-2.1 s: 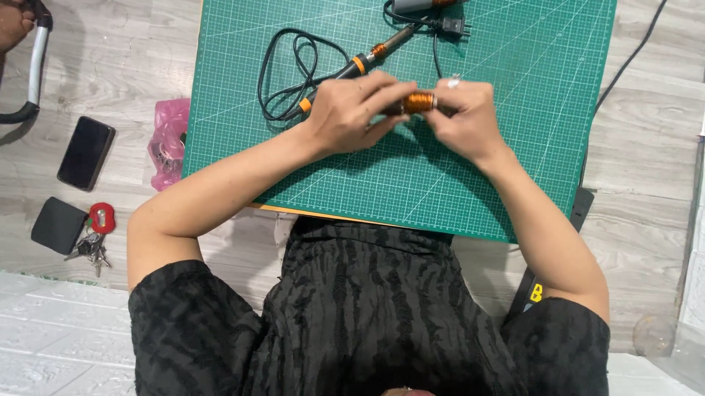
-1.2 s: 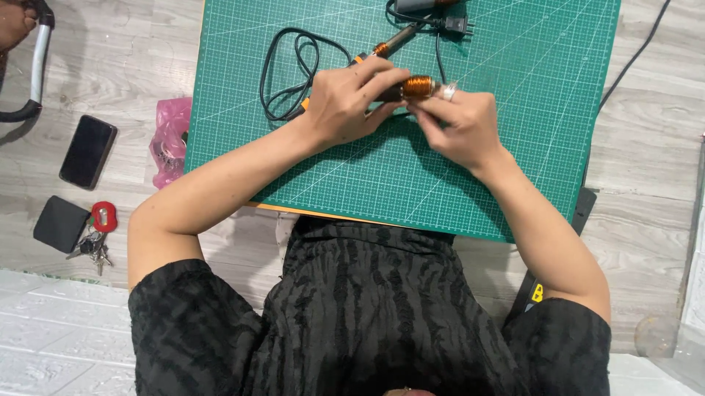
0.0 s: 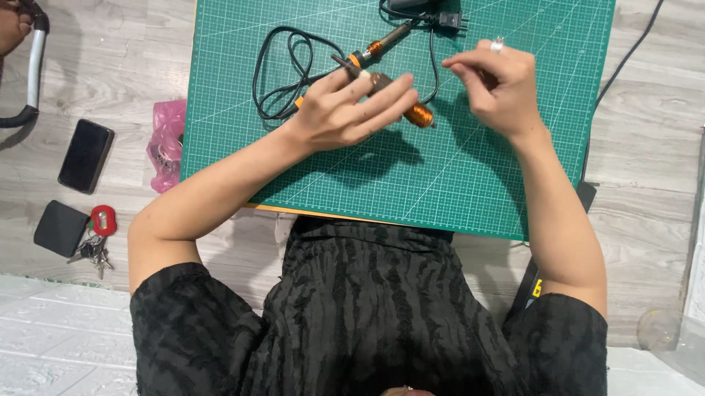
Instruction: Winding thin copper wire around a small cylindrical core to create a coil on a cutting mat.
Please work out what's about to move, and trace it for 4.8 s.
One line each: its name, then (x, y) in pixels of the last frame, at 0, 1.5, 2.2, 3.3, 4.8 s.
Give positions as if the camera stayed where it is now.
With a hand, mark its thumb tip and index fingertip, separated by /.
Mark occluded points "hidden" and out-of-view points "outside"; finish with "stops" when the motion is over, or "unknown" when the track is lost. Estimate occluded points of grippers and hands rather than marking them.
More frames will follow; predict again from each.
cylindrical core with copper coil: (388, 92) (372, 90) (393, 113) (394, 87) (351, 35)
left hand: (398, 92)/(417, 89) (393, 101)/(393, 86) (408, 126)/(415, 108) (396, 120)/(412, 94) (360, 46)/outside
right hand: (453, 66)/(446, 66) (406, 105)/(395, 109) (438, 88)/(429, 94) (429, 84)/(428, 93) (435, 118)/(425, 130)

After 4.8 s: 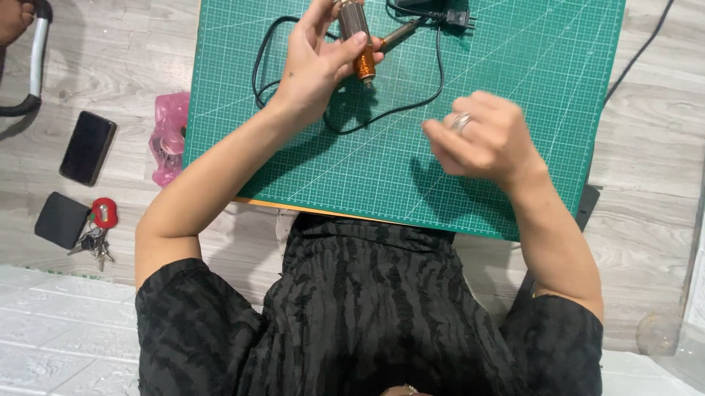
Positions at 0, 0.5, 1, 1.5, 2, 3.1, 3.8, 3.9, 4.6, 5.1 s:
cylindrical core with copper coil: (355, 31) (394, 77) (327, 25) (323, 21) (369, 92) (380, 107) (380, 115) (380, 115) (381, 117) (384, 129)
left hand: (364, 42)/outside (388, 105)/(414, 35) (346, 30)/outside (330, 16)/outside (397, 89)/(407, 79) (389, 85)/(409, 84) (405, 115)/(416, 108) (406, 114)/(416, 109) (402, 117)/(419, 110) (401, 134)/(400, 132)
right hand: (439, 116)/(429, 128) (482, 52)/(479, 57) (451, 95)/(456, 107) (500, 52)/(503, 65) (490, 33)/(488, 42) (427, 108)/(452, 57) (407, 135)/(436, 36) (404, 135)/(435, 36) (416, 129)/(439, 34) (418, 128)/(418, 124)

